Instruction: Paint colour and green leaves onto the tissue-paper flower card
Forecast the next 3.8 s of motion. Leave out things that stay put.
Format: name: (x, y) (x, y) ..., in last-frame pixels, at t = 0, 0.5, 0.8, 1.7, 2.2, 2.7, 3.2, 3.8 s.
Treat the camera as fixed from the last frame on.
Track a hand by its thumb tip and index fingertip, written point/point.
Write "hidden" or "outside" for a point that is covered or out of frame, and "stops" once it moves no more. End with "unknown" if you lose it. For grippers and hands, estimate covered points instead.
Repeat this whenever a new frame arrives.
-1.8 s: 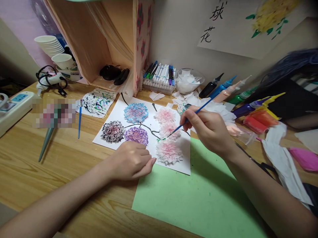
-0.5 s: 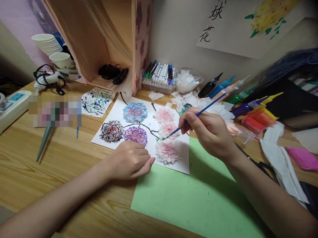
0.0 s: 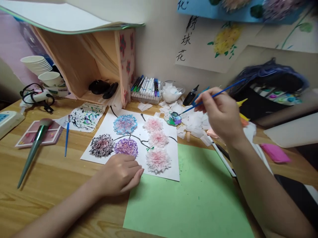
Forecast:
thin blue paintbrush with green tip: (210, 99) (191, 109) (186, 119) (167, 133) (169, 130) stops
right hand: (203, 93)/(196, 104) (188, 102)/(187, 113) (180, 117)/(176, 127) (160, 132)/(161, 145) (163, 128)/(164, 141) (163, 128)/(165, 142) (164, 126)/(164, 139) (163, 129)/(165, 143)

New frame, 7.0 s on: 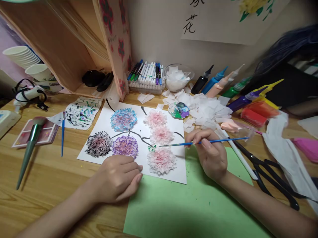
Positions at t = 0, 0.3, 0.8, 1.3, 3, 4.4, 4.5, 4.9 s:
thin blue paintbrush with green tip: (203, 142) (198, 144) (198, 144) (196, 145) (216, 118) (198, 146) stops
right hand: (202, 139)/(196, 144) (196, 143)/(189, 147) (194, 142)/(187, 145) (194, 143)/(185, 146) (216, 114)/(203, 116) (196, 144)/(187, 151) (196, 145)/(187, 151) (198, 141)/(190, 149)

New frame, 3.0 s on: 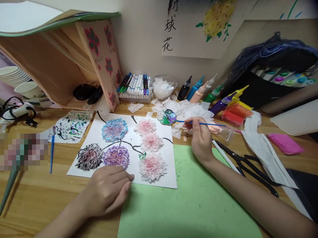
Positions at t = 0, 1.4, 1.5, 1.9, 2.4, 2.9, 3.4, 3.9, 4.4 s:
thin blue paintbrush with green tip: (197, 123) (181, 151) (181, 151) (182, 149) (181, 148) (198, 131) (195, 126) (199, 126) (200, 130)
left hand: (128, 181)/(134, 185) (127, 181)/(127, 187) (128, 181)/(128, 187) (128, 182)/(128, 187) (128, 181)/(128, 186) (127, 180)/(129, 186) (127, 180)/(132, 183) (109, 178)/(123, 175) (78, 130)/(85, 129)
right hand: (196, 120)/(186, 122) (179, 149)/(172, 156) (180, 150)/(173, 157) (181, 147)/(174, 154) (180, 145)/(174, 152) (196, 128)/(187, 131) (189, 124)/(181, 127) (192, 122)/(185, 125) (193, 126)/(187, 128)

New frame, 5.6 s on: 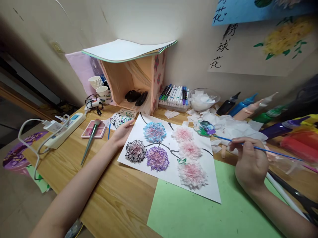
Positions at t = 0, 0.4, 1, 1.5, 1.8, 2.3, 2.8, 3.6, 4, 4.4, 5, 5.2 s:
thin blue paintbrush with green tip: (251, 147) (241, 147) (226, 152) (229, 156) (228, 156) (227, 155) (230, 156) (240, 163) (241, 164) (239, 163) stops
left hand: (137, 121)/(147, 124) (138, 130)/(145, 129) stops
right hand: (247, 142)/(235, 143) (248, 143)/(237, 145) (229, 148)/(221, 151) (227, 154)/(219, 158) (227, 155)/(220, 158) (225, 153)/(218, 157) (227, 155)/(219, 159) (233, 162)/(221, 165) (234, 162)/(222, 166) (232, 161)/(220, 164) (232, 160)/(221, 165) (234, 159)/(224, 164)

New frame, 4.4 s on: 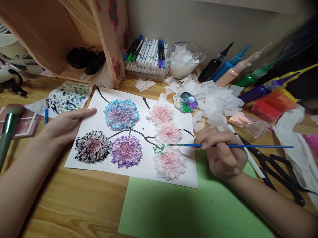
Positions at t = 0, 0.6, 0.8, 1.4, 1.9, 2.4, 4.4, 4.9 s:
thin blue paintbrush with green tip: (228, 146) (227, 145) (227, 143) (237, 109) (232, 107) (224, 137) hidden (272, 112)
right hand: (218, 144)/(203, 149) (217, 142)/(204, 150) (220, 141)/(207, 149) (236, 105)/(219, 109) (238, 102)/(221, 107) (232, 131)/(224, 137) unknown

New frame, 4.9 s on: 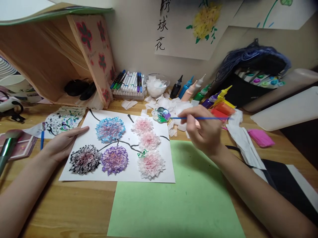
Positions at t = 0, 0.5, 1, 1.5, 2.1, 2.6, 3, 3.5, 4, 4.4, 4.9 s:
thin blue paintbrush with green tip: (196, 118) (187, 114) (182, 145) (183, 148) (183, 148) (183, 151) (183, 150) (185, 150) (186, 147) (191, 124) (191, 125)
right hand: (187, 115)/(180, 118) (182, 113)/(176, 117) (180, 143)/(177, 145) (179, 148)/(177, 150) (179, 149)/(176, 151) (177, 151)/(174, 153) (177, 151)/(174, 153) (180, 150)/(177, 153) (182, 145)/(179, 150) (190, 122)/(180, 121) (187, 122)/(178, 121)

